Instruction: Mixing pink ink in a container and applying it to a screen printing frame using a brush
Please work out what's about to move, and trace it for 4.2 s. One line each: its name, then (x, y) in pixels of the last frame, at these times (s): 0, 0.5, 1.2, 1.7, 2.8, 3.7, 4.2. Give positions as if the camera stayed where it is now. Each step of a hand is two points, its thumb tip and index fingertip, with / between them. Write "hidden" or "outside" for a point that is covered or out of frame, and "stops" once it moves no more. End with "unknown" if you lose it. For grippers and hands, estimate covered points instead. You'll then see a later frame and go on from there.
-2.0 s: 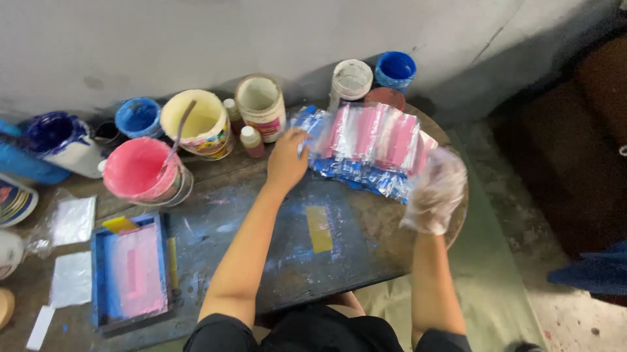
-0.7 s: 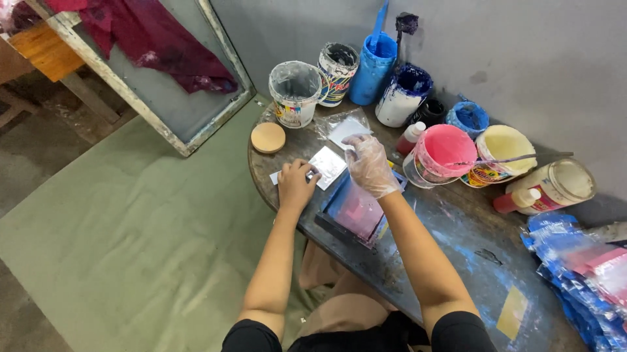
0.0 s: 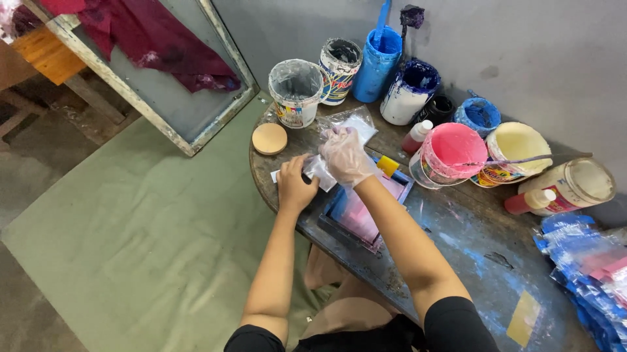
clear plastic bag: (317, 168) (313, 163) (334, 155) (415, 179) (479, 284) (481, 273) (481, 276)
left hand: (318, 177)/(310, 158) (310, 168)/(308, 165) (306, 163)/(305, 159) (334, 163)/(334, 153) (452, 280)/(445, 248) (452, 274)/(447, 242) (455, 279)/(445, 241)
right hand: (327, 152)/(329, 158) (314, 152)/(320, 142) (354, 162)/(407, 107) (489, 197)/(487, 200) (514, 309)/(513, 313) (499, 264)/(522, 244) (494, 259)/(514, 242)

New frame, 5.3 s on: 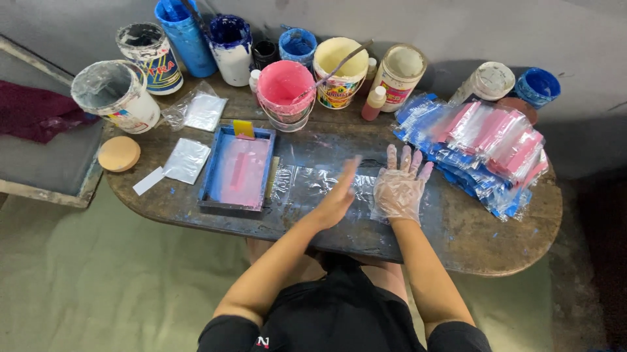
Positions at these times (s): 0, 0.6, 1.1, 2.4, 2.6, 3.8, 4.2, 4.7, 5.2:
left hand: (353, 192)/(359, 158) (316, 158)/(319, 139) (307, 155)/(301, 135) (302, 155)/(295, 137) (292, 158)/(285, 133) (313, 154)/(307, 130) (356, 161)/(376, 178) (291, 140)/(300, 161) (328, 140)/(333, 165)
right hand: (384, 172)/(392, 151) (384, 173)/(392, 151) (385, 173)/(393, 151) (391, 172)/(403, 145) (322, 167)/(331, 136) (392, 165)/(392, 135) (384, 163)/(395, 135) (393, 164)/(396, 137) (393, 163)/(397, 137)

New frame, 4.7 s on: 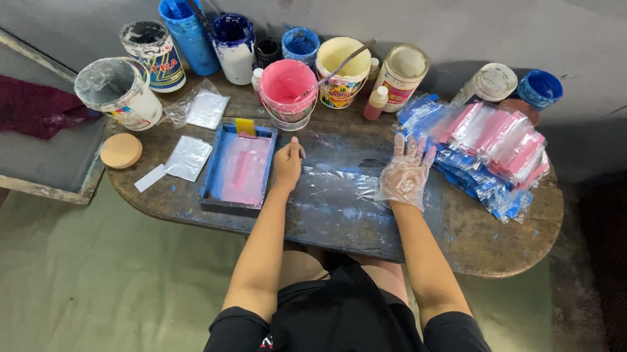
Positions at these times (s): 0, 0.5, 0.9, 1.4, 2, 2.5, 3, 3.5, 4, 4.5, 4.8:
left hand: (294, 138)/(303, 159) (332, 139)/(336, 164) (339, 160)/(330, 185) (294, 149)/(295, 179) (299, 151)/(309, 178) (288, 153)/(305, 176) (304, 157)/(307, 154) (301, 189)/(310, 186) (302, 189)/(310, 186) (303, 191)/(305, 182) (299, 187)/(296, 175)
right hand: (396, 163)/(400, 136) (396, 162)/(400, 136) (396, 162)/(401, 135) (396, 164)/(401, 136) (407, 159)/(407, 134) (335, 172)/(324, 142) (389, 179)/(383, 150) (389, 173)/(385, 150) (390, 173)/(386, 150) (391, 173)/(388, 153) (394, 173)/(392, 158)

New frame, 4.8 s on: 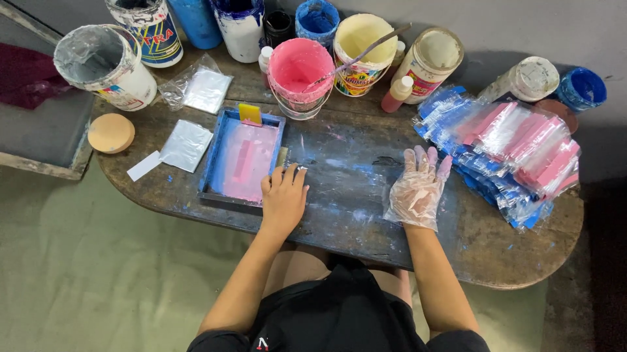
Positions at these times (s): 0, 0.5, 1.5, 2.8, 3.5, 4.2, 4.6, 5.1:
small blue screen printing frame: (243, 158) (243, 158) (241, 159) (382, 204) (399, 202) stops
left hand: (306, 185)/(303, 172) (295, 183)/(292, 171) (186, 197)/(184, 183) (342, 239)/(344, 209) (365, 232)/(367, 207) (355, 220)/(351, 191) (301, 126)/(252, 94) (310, 123)/(269, 82)
right hand: (408, 174)/(408, 157) (415, 167)/(410, 155) (268, 208)/(266, 190) (408, 247)/(411, 222) (426, 244)/(428, 222) (444, 237)/(443, 220) (386, 178)/(384, 165) (364, 73)/(384, 57)

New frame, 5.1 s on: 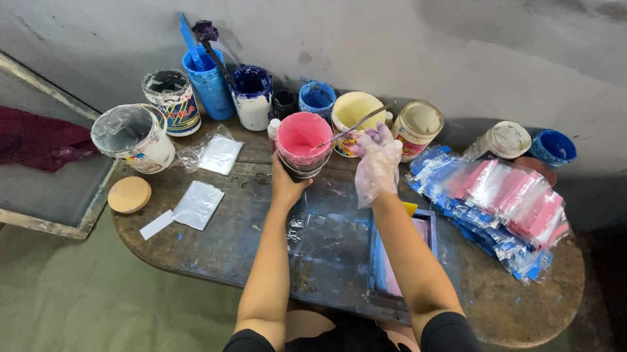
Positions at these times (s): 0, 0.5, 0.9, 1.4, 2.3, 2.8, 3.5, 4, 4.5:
bucket of pink ink: (304, 145) (308, 146) (327, 158) (344, 178) stops
long ink stirring stick: (351, 129) (349, 154) (359, 200) (407, 206) (407, 199) (434, 194) (433, 194) (424, 201) (410, 205)
left hand: (314, 181)/(277, 146) (315, 182)/(283, 146) (330, 185)/(300, 143) (327, 188)/(323, 156) stops
right hand: (360, 138)/(377, 125) (354, 150)/(344, 149) (359, 208)/(355, 202) (408, 213)/(404, 207) (430, 205)/(418, 201) (468, 205)/(461, 203) (475, 203)/(471, 204) (459, 199)/(451, 201) (447, 199)/(440, 207)

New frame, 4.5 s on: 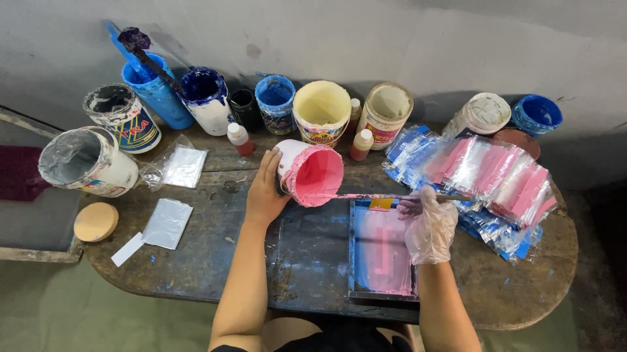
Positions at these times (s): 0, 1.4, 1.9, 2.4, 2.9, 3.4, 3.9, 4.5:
long ink stirring stick: (384, 197) (477, 218) (467, 215) stops
right hand: (420, 187)/(415, 195) (533, 209)/(500, 225) (507, 198)/(495, 204) (518, 198)/(498, 211) (517, 199)/(493, 212) (517, 201)/(500, 211) (514, 227)/(504, 233) (524, 235)/(522, 239)

